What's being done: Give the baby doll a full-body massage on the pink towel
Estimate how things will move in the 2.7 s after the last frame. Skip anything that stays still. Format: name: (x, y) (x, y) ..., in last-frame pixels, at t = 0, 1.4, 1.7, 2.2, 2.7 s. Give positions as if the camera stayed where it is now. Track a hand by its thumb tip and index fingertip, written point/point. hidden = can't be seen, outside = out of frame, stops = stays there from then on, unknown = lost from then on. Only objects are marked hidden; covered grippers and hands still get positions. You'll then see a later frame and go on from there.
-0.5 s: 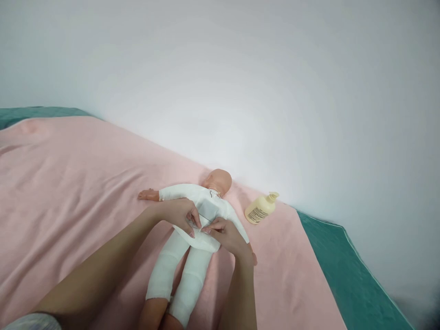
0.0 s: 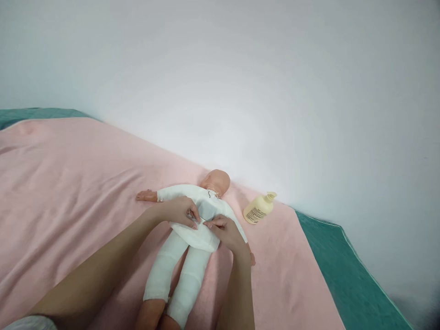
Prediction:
left hand: (196, 227)/(200, 222) (208, 207)/(209, 200) stops
right hand: (209, 221)/(204, 225) (212, 206)/(212, 200) (211, 206)/(208, 201) (209, 207)/(210, 196) (209, 207)/(212, 196)

